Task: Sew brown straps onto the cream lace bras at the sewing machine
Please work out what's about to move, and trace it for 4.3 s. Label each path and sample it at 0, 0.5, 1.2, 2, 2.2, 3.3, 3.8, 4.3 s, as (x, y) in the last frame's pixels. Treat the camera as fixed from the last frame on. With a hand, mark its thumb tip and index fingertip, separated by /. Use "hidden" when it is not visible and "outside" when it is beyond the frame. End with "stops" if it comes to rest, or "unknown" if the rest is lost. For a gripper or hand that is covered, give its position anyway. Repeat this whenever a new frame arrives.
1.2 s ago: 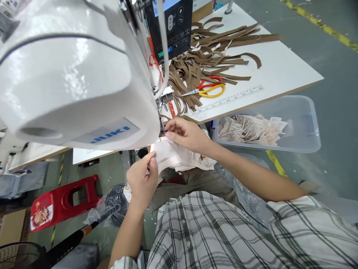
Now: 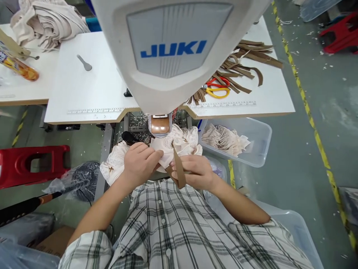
cream lace bra piece with brown strap: (167, 155) (183, 181) (183, 178) (173, 156) (174, 153) (159, 156) (152, 155) (147, 152)
left hand: (163, 158)/(162, 157) (162, 196)/(161, 201) (175, 153)/(181, 157) unknown
right hand: (174, 176)/(171, 181) (190, 164)/(189, 149) (174, 171)/(167, 168) (196, 147)/(192, 143) (190, 147)/(187, 146) (159, 146)/(159, 147) (163, 167)/(162, 154) (175, 154)/(170, 153)

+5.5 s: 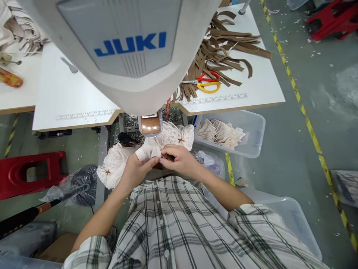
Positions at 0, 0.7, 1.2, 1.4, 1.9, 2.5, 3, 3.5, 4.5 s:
cream lace bra piece with brown strap: (150, 152) (153, 151) (154, 149) (154, 148) (149, 153) (152, 138) (152, 136) stops
left hand: (160, 158)/(160, 159) (162, 159)/(164, 157) (164, 157)/(162, 160) (165, 155)/(161, 156) (149, 150)/(152, 146) (147, 153)/(150, 136) (147, 146)/(153, 129) (151, 147)/(155, 124) (155, 141)/(147, 123)
right hand: (162, 159)/(162, 162) (169, 158)/(171, 155) (167, 158)/(166, 158) (165, 157)/(165, 158) (166, 151)/(167, 153) (156, 127)/(170, 124) (156, 124)/(153, 124) (161, 123)/(154, 124) unknown

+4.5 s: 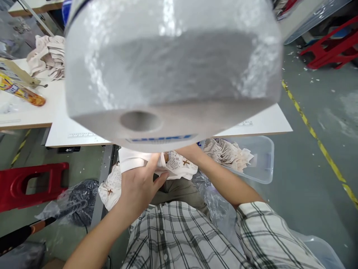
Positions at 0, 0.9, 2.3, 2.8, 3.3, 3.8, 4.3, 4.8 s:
cream lace bra piece with brown strap: (162, 163) (166, 161) (182, 179) (175, 179) (170, 181) (176, 169) (171, 175) (170, 176)
red and yellow scissors: (214, 111) (214, 111) (214, 111) (214, 111) (214, 111) (214, 111) (218, 143) (181, 190)
left hand: (164, 170)/(157, 151) (163, 168)/(157, 150) (176, 209)/(181, 189) (169, 182)/(169, 189) (166, 180)/(167, 187) (163, 174)/(163, 181) (157, 175)/(158, 179) (160, 178)/(161, 186)

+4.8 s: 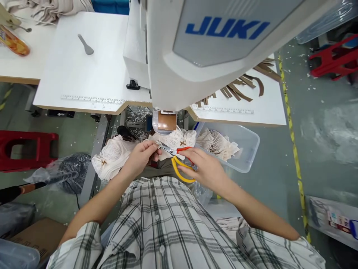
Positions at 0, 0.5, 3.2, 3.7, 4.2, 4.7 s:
cream lace bra piece with brown strap: (171, 144) (166, 144) (164, 129) (162, 129) (164, 128) (168, 128)
red and yellow scissors: (179, 158) (181, 164) hidden hidden hidden (222, 84)
left hand: (161, 145)/(160, 153) (154, 141)/(150, 151) (169, 144)/(165, 119) (166, 141)/(161, 118) (167, 140)/(163, 116) (168, 142)/(166, 118)
right hand: (181, 165)/(179, 154) (181, 172)/(178, 157) (174, 99)/(172, 102) (173, 98)/(175, 103) (173, 96)/(171, 99) (187, 117)/(185, 116)

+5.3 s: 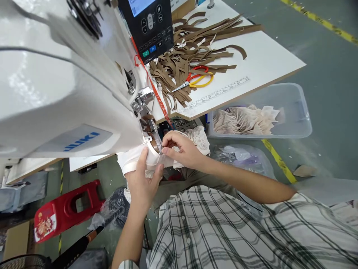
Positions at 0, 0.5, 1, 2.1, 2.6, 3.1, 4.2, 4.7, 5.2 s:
cream lace bra piece with brown strap: (152, 159) (152, 158) (170, 171) (174, 170) (182, 170) (213, 157) (182, 150) stops
cream lace bra piece with brown strap: (132, 190) (132, 190) (132, 190) (132, 190) (132, 190) (132, 190) (142, 203) (230, 211) (183, 173)
left hand: (159, 165)/(145, 148) (158, 163)/(142, 147) (196, 197)/(170, 170) (169, 184)/(173, 190) (183, 190)/(164, 173) (149, 169)/(149, 160) (157, 206)/(155, 216) (225, 195)/(216, 200) (155, 179)/(155, 180)
right hand: (161, 150)/(164, 148) (162, 149)/(164, 147) (173, 162)/(174, 167) (180, 180)/(180, 182) (177, 168)/(178, 169) (339, 131)/(309, 131) (151, 200)/(152, 195) (240, 183)/(222, 168) (258, 104)/(260, 113)

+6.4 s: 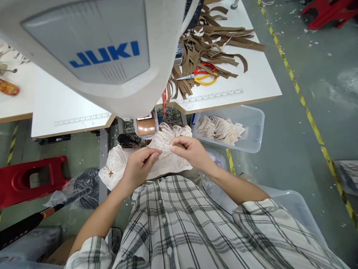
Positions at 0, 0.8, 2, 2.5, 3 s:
cream lace bra piece with brown strap: (167, 161) (165, 173) (165, 162) (171, 157) (170, 147)
left hand: (158, 154)/(161, 155) (150, 159)/(150, 164) (155, 154)/(159, 153) (157, 151)/(161, 149) unknown
right hand: (169, 148)/(169, 149) (159, 165)/(159, 170) (165, 147)/(167, 154) (162, 150)/(160, 151) (145, 127)/(150, 131)

